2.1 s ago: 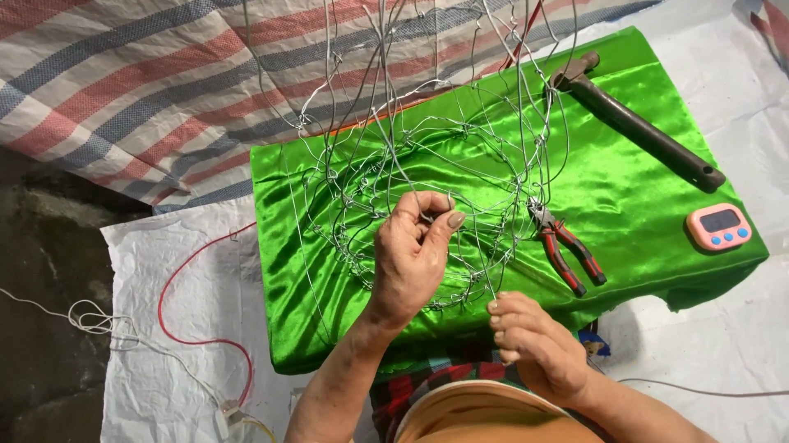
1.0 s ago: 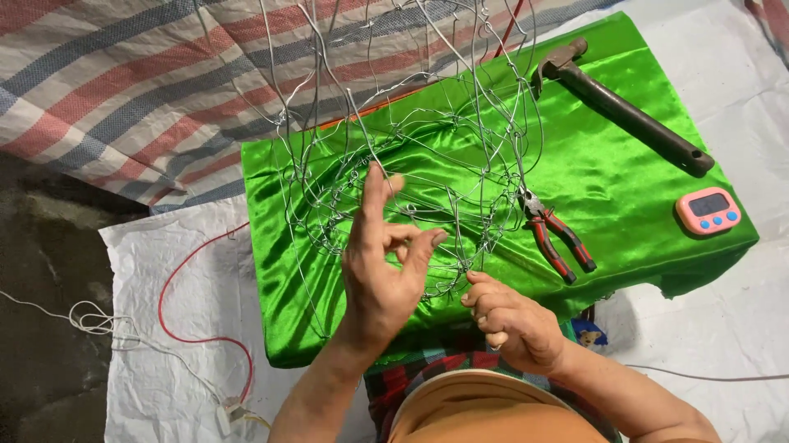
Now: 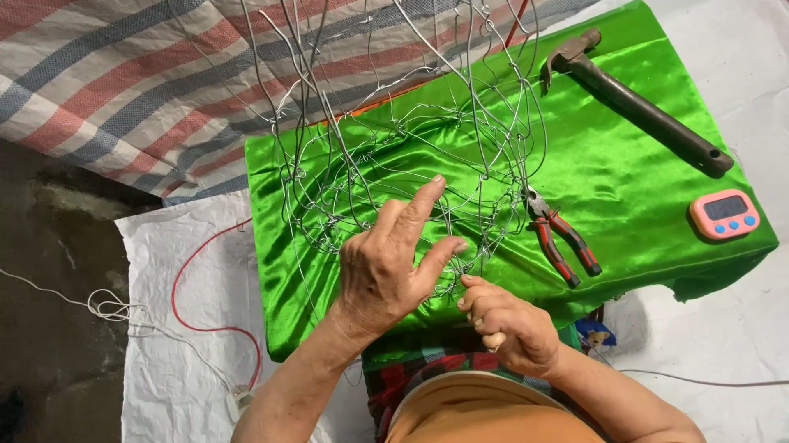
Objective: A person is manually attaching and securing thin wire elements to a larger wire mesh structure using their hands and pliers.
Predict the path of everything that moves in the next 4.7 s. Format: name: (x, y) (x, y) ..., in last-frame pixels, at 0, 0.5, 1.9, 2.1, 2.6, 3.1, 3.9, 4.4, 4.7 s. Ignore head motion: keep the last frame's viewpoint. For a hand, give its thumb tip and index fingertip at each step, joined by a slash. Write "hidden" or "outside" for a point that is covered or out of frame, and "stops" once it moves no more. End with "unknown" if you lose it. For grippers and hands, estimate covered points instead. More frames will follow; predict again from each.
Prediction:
silver wire mesh basket frame: (411, 158) (404, 153) (405, 158) (403, 156) (402, 163) (374, 181) (383, 174) (388, 167) (382, 177)
left hand: (458, 240)/(437, 178) (429, 194)/(431, 182) (440, 204)/(436, 176) (440, 199)/(440, 184) (444, 185)/(434, 209) (409, 187)/(410, 183) (422, 214)/(426, 205) (418, 200)/(418, 185) (445, 217)/(447, 214)
right hand: (484, 339)/(482, 331) (499, 353)/(500, 358) (460, 336)/(452, 322) (475, 338)/(464, 334) (504, 415)/(487, 411) (484, 148)/(456, 171) outside/(391, 32) (362, 7)/(366, 29) (321, 14)/(311, 51)

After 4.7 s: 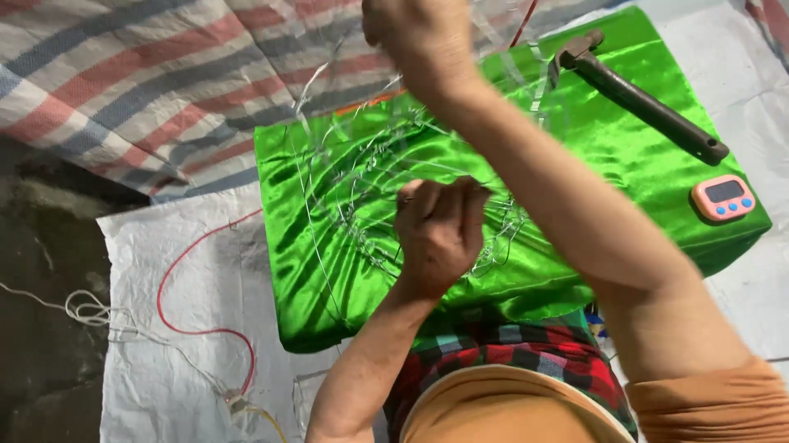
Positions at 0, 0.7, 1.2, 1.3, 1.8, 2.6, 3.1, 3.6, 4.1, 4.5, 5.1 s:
silver wire mesh basket frame: (422, 148) (431, 144) (437, 138) (434, 140) (422, 132) (418, 134) (413, 134) (411, 140) (419, 145) (418, 148) (431, 153)
left hand: (481, 185)/(482, 183) (472, 190)/(467, 177) (400, 224)/(393, 208) (393, 219)/(384, 203) (391, 159)/(377, 113) (381, 143)/(377, 137) (390, 142)/(384, 113) (405, 230)/(378, 211) (390, 204)/(381, 210) (410, 215)/(398, 202) (419, 242)/(409, 226)
right hand: outside/(358, 27) (490, 200)/(488, 156) (517, 208)/(524, 177) (506, 220)/(511, 186) (447, 191)/(435, 147) (417, 203)/(407, 153) (417, 197)/(404, 164) (414, 195)/(409, 176) (419, 192)/(412, 181) (422, 198)/(407, 174) (459, 268)/(458, 226)

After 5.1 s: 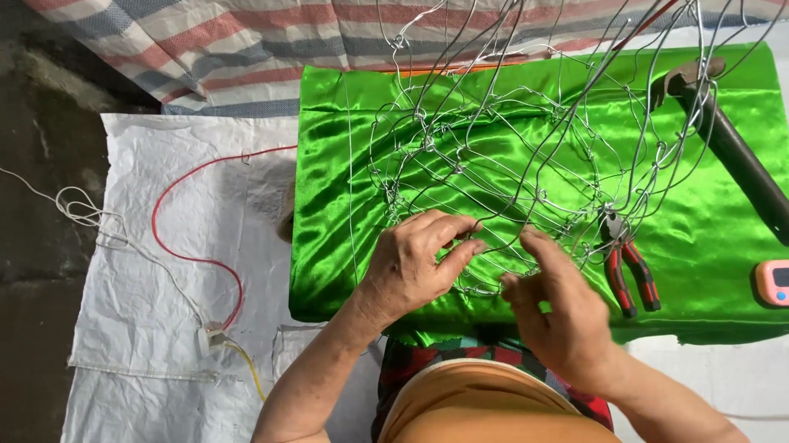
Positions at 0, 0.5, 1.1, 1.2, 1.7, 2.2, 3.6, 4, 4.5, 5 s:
silver wire mesh basket frame: (524, 150) (518, 151) (521, 148) (520, 150) (522, 148) (525, 149) (527, 135) (528, 134) (525, 132) (527, 124)
left hand: (477, 245)/(472, 225) (460, 225)/(461, 223) (495, 227)/(496, 219) (489, 223)/(492, 218) (451, 193)/(457, 188) (485, 221)/(484, 210) (482, 210)/(473, 186) (403, 115)/(403, 102) (435, 114)/(444, 110) (430, 126)/(436, 109)
right hand: (511, 283)/(527, 239) (484, 254)/(480, 238) (484, 258)/(486, 240) (485, 257)/(485, 241) (490, 255)/(490, 251) (484, 258)/(488, 240) (503, 218)/(508, 163) (510, 211)/(503, 165) stops

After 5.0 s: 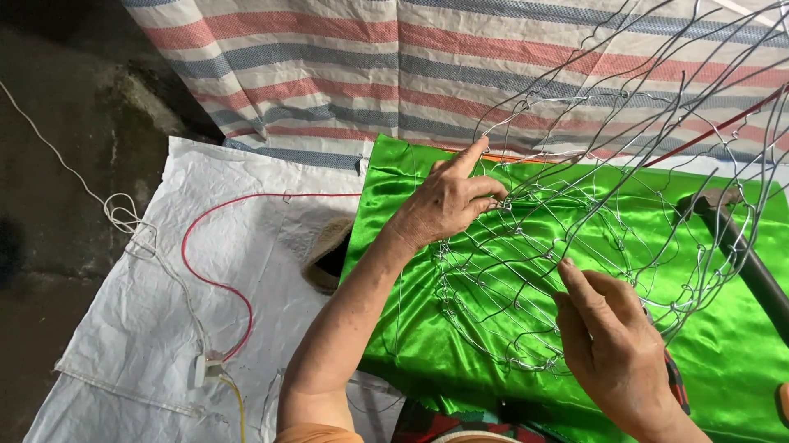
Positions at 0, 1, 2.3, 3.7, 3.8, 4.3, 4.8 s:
left hand: (492, 206)/(501, 194) (489, 209)/(497, 203) (499, 217)/(493, 208) (505, 241)/(506, 226) (507, 240)/(505, 224) (502, 240)/(503, 216) (501, 226)/(509, 190)
right hand: (564, 304)/(566, 263) (565, 317)/(567, 278) (584, 331)/(583, 305) (589, 339)/(589, 314) stops

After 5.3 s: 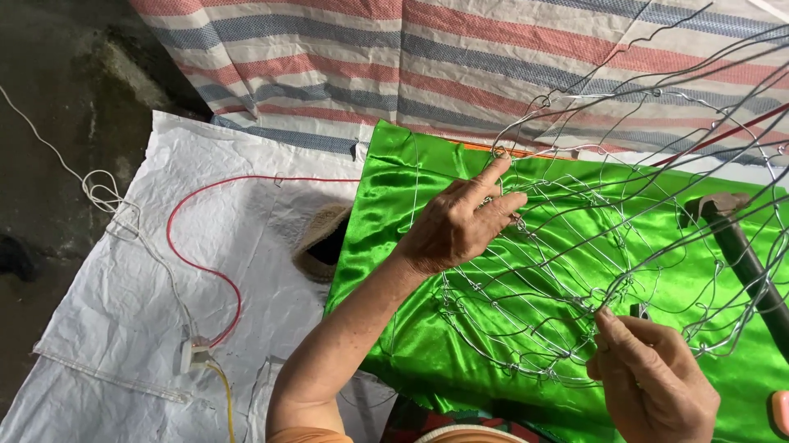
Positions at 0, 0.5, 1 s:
left hand: (510, 218)/(515, 191) (490, 204)/(502, 177) (476, 196)/(489, 171)
right hand: (601, 350)/(603, 324) (594, 353)/(594, 325) (583, 354)/(587, 322)

